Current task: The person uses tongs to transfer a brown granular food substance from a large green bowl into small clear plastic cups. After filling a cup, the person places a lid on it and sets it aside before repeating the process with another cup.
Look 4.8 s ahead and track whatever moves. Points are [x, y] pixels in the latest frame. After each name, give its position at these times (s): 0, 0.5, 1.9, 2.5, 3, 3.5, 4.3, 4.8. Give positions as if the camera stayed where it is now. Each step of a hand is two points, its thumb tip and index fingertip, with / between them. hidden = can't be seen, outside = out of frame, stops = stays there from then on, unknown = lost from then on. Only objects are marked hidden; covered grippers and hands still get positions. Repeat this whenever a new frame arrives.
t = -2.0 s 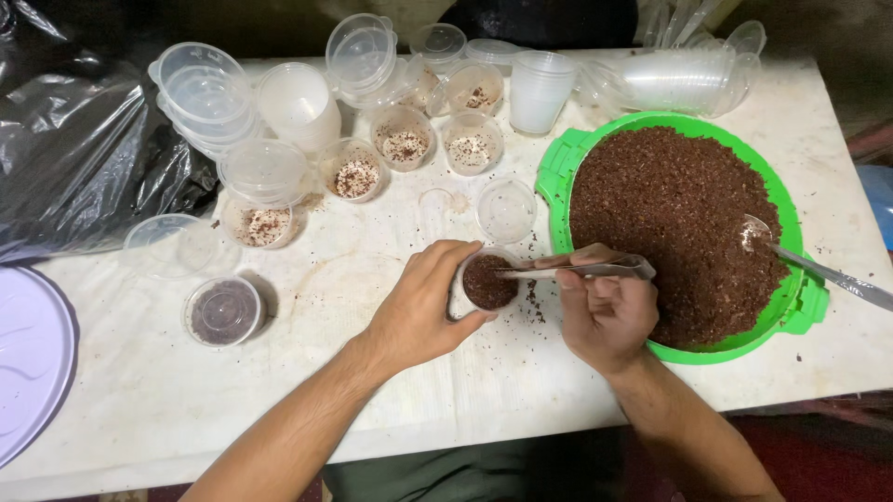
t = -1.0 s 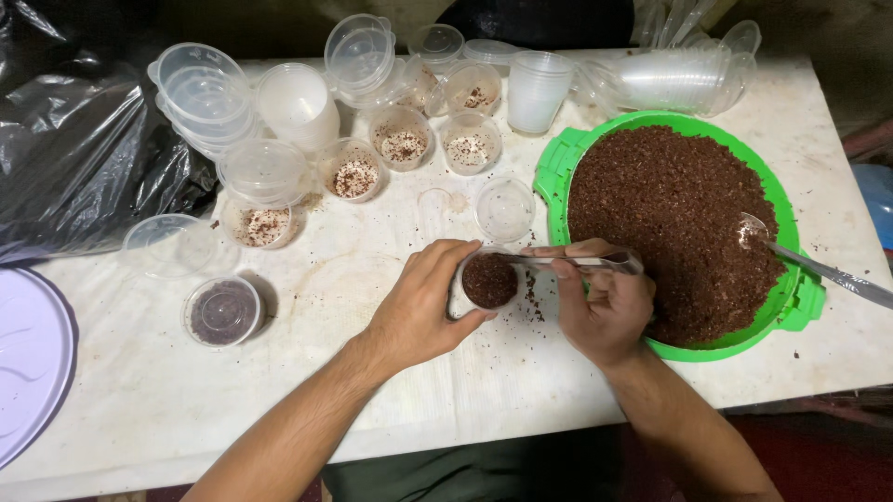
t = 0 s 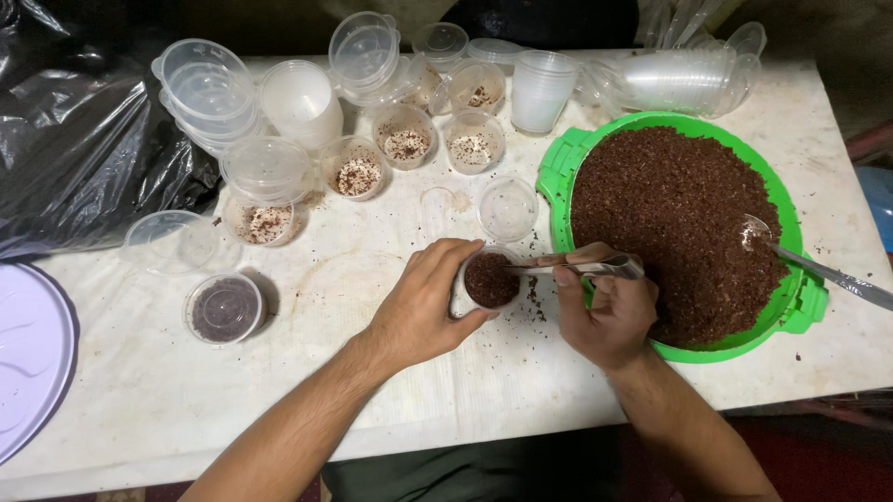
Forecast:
metal tongs: [575, 269] [570, 282] [547, 282] [567, 276] [559, 270] [562, 273] [569, 277] [568, 278]
right hand: [567, 273]/[583, 262] [559, 283]/[569, 274] [533, 283]/[542, 274] [556, 280]/[565, 272] [549, 276]/[558, 264] [552, 274]/[564, 268] [558, 277]/[568, 273] [551, 277]/[560, 272]

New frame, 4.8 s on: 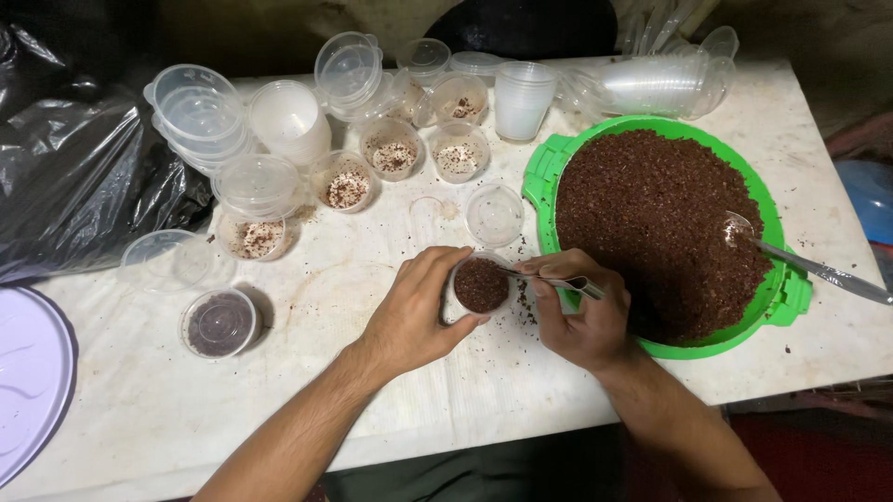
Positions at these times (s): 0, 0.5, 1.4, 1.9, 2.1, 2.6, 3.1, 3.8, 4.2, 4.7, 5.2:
metal tongs: [553, 280] [559, 285] [556, 289] [549, 290] [553, 290] [556, 290] [541, 288] [539, 285] [532, 286] [529, 304] [564, 295]
right hand: [536, 280]/[544, 274] [541, 285]/[548, 278] [542, 288]/[552, 279] [534, 291]/[542, 281] [539, 291]/[545, 284] [538, 291]/[544, 281] [525, 290]/[534, 282] [527, 288]/[535, 280] [517, 288]/[523, 279] [511, 306]/[516, 299] [545, 294]/[562, 287]

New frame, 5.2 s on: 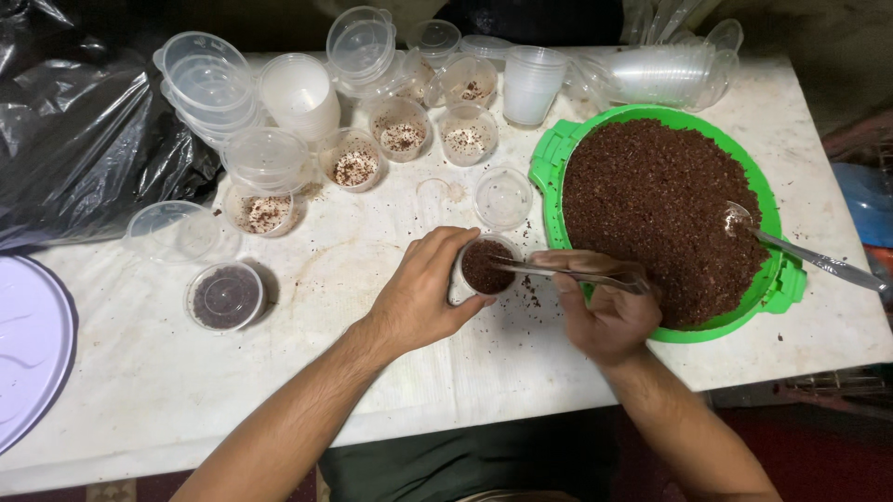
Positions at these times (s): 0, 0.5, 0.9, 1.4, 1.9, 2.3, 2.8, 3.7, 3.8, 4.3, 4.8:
metal tongs: [572, 273] [590, 272] [585, 278] [565, 305] [541, 310] [540, 295] [537, 294] [543, 295] [562, 293] [696, 316] [710, 306]
left hand: [481, 297]/[478, 232] [484, 296]/[476, 232] [484, 296]/[476, 232] [479, 297]/[471, 232] [491, 296]/[472, 231] [490, 296]/[472, 231] [478, 296]/[472, 231] [485, 300]/[470, 225] [502, 311]/[462, 213] [577, 284]/[629, 251] [611, 291]/[635, 273]
right hand: [553, 272]/[570, 265] [589, 280]/[610, 270] [581, 283]/[604, 273] [561, 311]/[583, 309] [551, 328]/[550, 305] [551, 324]/[555, 294] [542, 314]/[546, 289] [550, 324]/[558, 297] [574, 324]/[586, 293] [703, 334]/[691, 303] [737, 319]/[723, 300]

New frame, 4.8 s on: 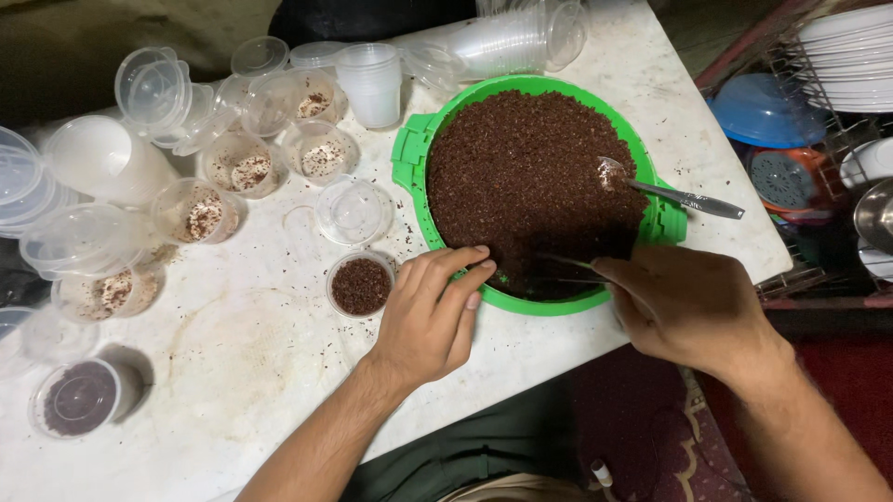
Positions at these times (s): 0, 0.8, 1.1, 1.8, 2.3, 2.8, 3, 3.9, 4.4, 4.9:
metal tongs: [589, 273] [564, 273] [557, 270] [574, 255] [577, 252] [579, 246] [588, 244] [510, 265] [432, 284] [406, 294]
left hand: [471, 292]/[489, 268] [470, 286]/[498, 279] [469, 286]/[497, 279] [467, 287]/[496, 280] [467, 289]/[495, 282] [456, 251]/[474, 220] [439, 214]/[469, 186] [362, 229]/[421, 201] [316, 289]/[300, 243] [374, 326]/[337, 255]
right hand: [616, 281]/[598, 265] [582, 291]/[577, 270] [566, 279]/[570, 269] [591, 255]/[577, 253] [597, 256]/[590, 259] [600, 257]/[589, 254] [608, 252]/[594, 253] [523, 271]/[524, 280] [448, 284]/[435, 280] [425, 304]/[421, 292]

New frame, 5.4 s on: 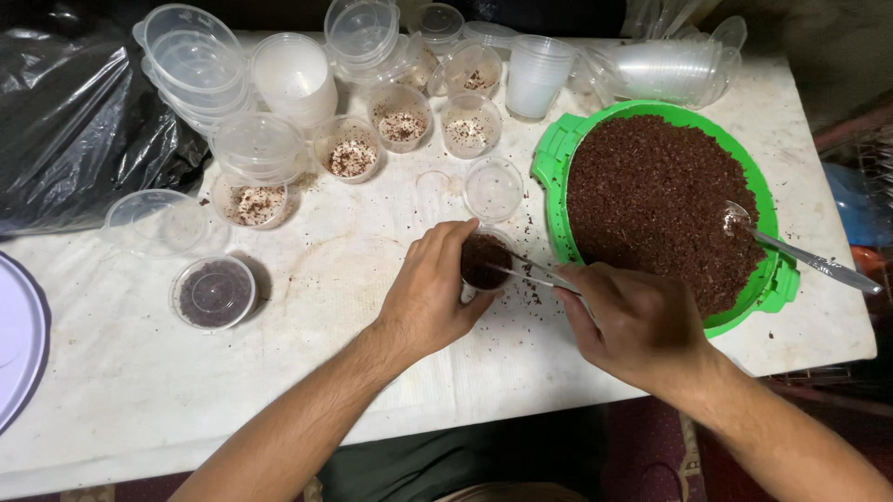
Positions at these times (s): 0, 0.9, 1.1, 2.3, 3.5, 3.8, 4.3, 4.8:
metal tongs: [541, 276] [536, 290] [537, 290] [591, 215] [577, 250] [586, 251] [565, 249] [580, 253]
right hand: [560, 288]/[557, 275] [540, 308]/[538, 289] [541, 307]/[538, 287] [577, 222]/[582, 198] [562, 252]/[575, 244] [572, 249]/[584, 242] [544, 251]/[555, 245] [567, 255]/[576, 248]

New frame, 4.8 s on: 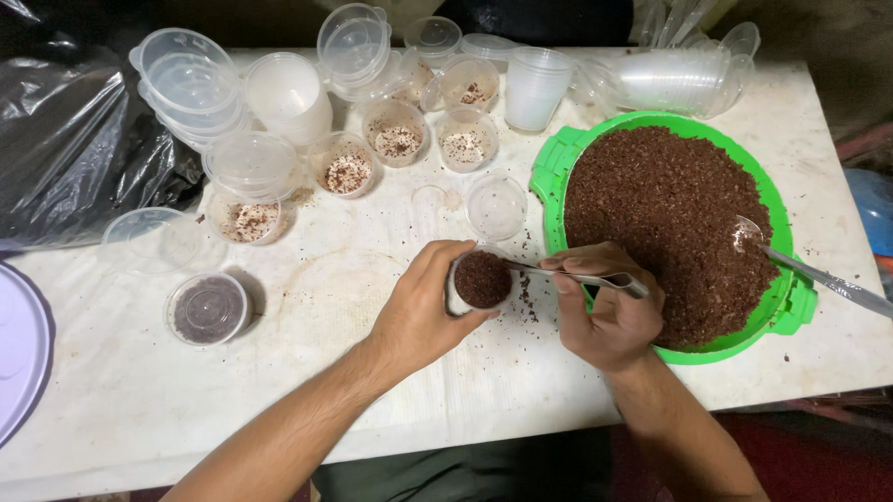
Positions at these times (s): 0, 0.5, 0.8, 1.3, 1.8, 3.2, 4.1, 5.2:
metal tongs: [575, 275] [566, 279] [570, 283] [550, 286] [543, 287] [569, 282] [560, 287] [548, 287]
right hand: [561, 276]/[570, 269] [548, 275]/[554, 270] [554, 281]/[557, 275] [536, 286]/[543, 281] [529, 290]/[537, 285] [553, 281]/[564, 274] [544, 288]/[551, 281] [536, 292]/[545, 284]

